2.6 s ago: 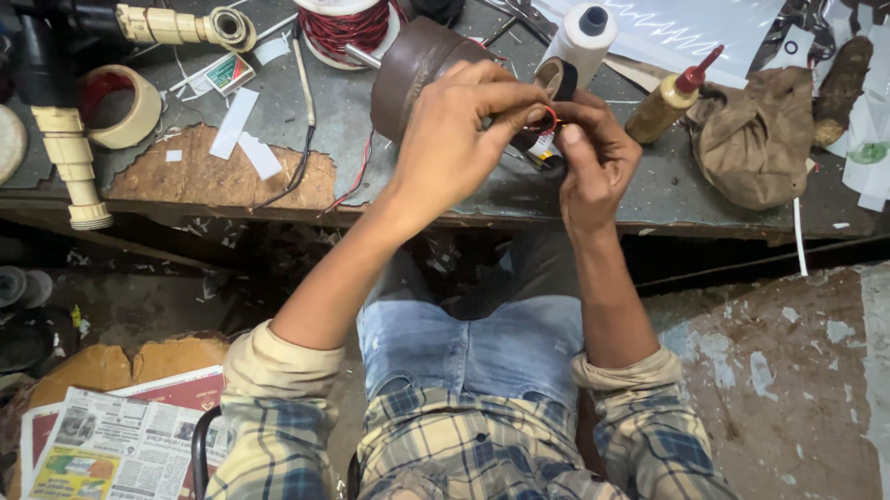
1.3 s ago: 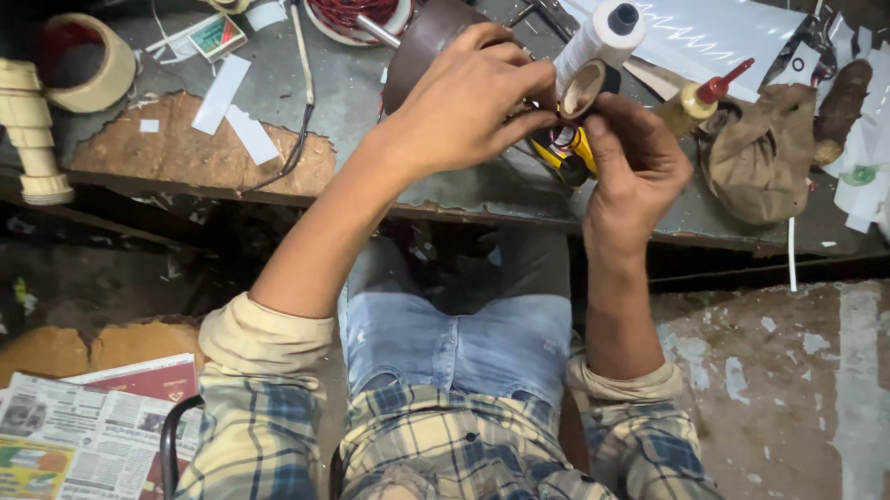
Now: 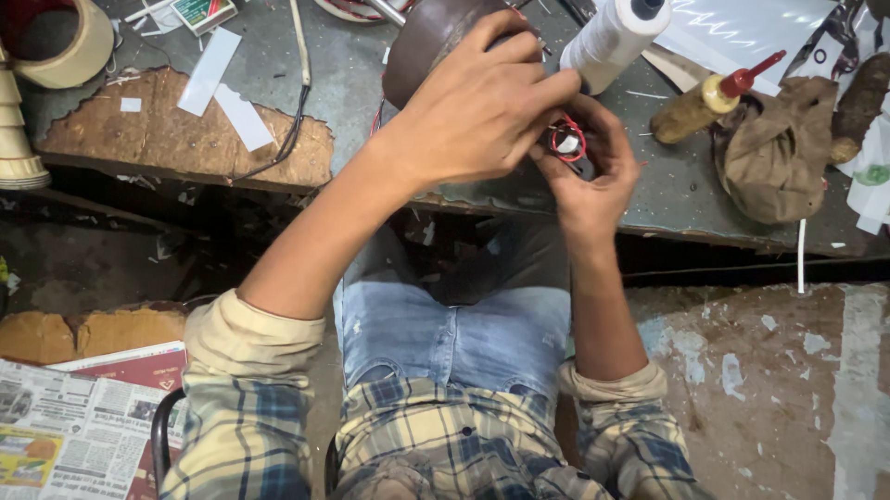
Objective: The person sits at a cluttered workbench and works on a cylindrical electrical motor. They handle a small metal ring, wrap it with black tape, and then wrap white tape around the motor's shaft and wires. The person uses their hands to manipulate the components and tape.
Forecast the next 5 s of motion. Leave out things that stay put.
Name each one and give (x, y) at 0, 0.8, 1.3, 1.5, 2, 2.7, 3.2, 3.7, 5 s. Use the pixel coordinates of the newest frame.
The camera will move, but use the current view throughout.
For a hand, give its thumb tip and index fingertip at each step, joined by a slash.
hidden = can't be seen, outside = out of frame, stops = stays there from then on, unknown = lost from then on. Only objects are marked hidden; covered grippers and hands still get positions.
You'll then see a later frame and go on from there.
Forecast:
brown cylindrical motor with shaft and wired capacitor: (442, 50) (442, 47) (439, 47) (433, 56) (431, 52) (445, 46) (447, 35) stops
black tape roll: hidden hidden hidden hidden hidden (546, 170) (636, 105) (629, 60) hidden
left hand: (551, 122)/(560, 94) (545, 123)/(557, 102) (549, 123)/(554, 103) (545, 130)/(551, 104) (538, 128)/(560, 96) (561, 128)/(579, 90) (566, 111)/(576, 93) (554, 118)/(583, 98) (526, 159)/(573, 112)
right hand: (533, 148)/(576, 98) (533, 164)/(610, 132) (514, 166)/(531, 137) (524, 156)/(512, 145) (515, 170)/(507, 171) (508, 197)/(544, 195) (598, 131)/(645, 100) (606, 91)/(639, 70) (587, 111)/(585, 104)

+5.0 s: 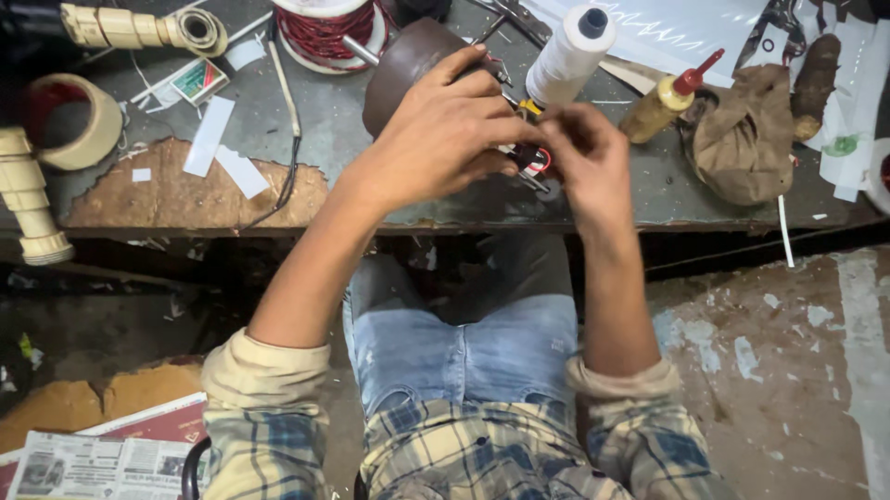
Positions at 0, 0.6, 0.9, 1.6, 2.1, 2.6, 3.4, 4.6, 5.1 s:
black tape roll: hidden (534, 119) (519, 145) (491, 194) (479, 201) (489, 207) (574, 255) (651, 189) (651, 189)
left hand: (505, 176)/(540, 128) (512, 174)/(529, 129) (501, 177)/(524, 135) (501, 167)/(535, 125) (502, 174)/(523, 118) (497, 164)/(517, 125) (508, 149)/(522, 106) (524, 170)/(524, 112) (508, 165)/(522, 94)
right hand: (557, 125)/(554, 118) (482, 179)/(490, 158) (489, 174)/(483, 174) (477, 225)/(482, 212) (498, 203)/(500, 181) (511, 173)/(491, 172) (558, 250)/(565, 243) (519, 162)/(550, 129) (515, 156)/(537, 114)

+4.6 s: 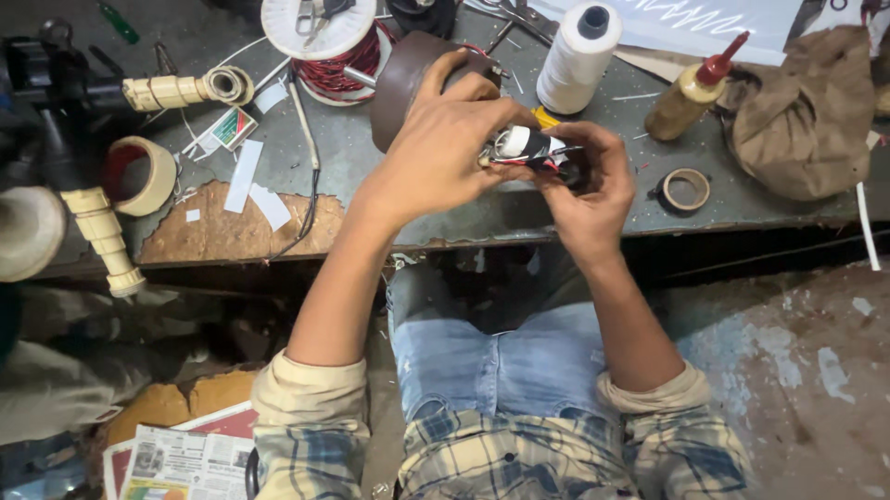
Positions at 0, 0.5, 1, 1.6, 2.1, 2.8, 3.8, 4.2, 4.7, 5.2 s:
brown cylindrical motor with shaft and wired capacitor: (428, 86) (422, 85) (433, 82) (433, 88) (456, 79) (458, 86) (458, 113) (452, 134) (447, 147) (446, 160)
left hand: (532, 181)/(527, 121) (517, 177)/(522, 103) (496, 165)/(500, 127) (473, 173)/(459, 93) (349, 52)/(378, 39) (360, 43)/(372, 28) (363, 60)/(389, 59) (359, 100)/(385, 97) (347, 135)/(364, 121) (340, 146)/(361, 130)
right hand: (534, 169)/(563, 132) (529, 164)/(549, 119) (537, 164)/(561, 115) (557, 170)/(576, 141) (566, 140)/(579, 128) (571, 147)/(584, 138) (539, 185)/(568, 180) (563, 191)/(571, 180) (541, 189)/(568, 184) (536, 203)/(565, 196)

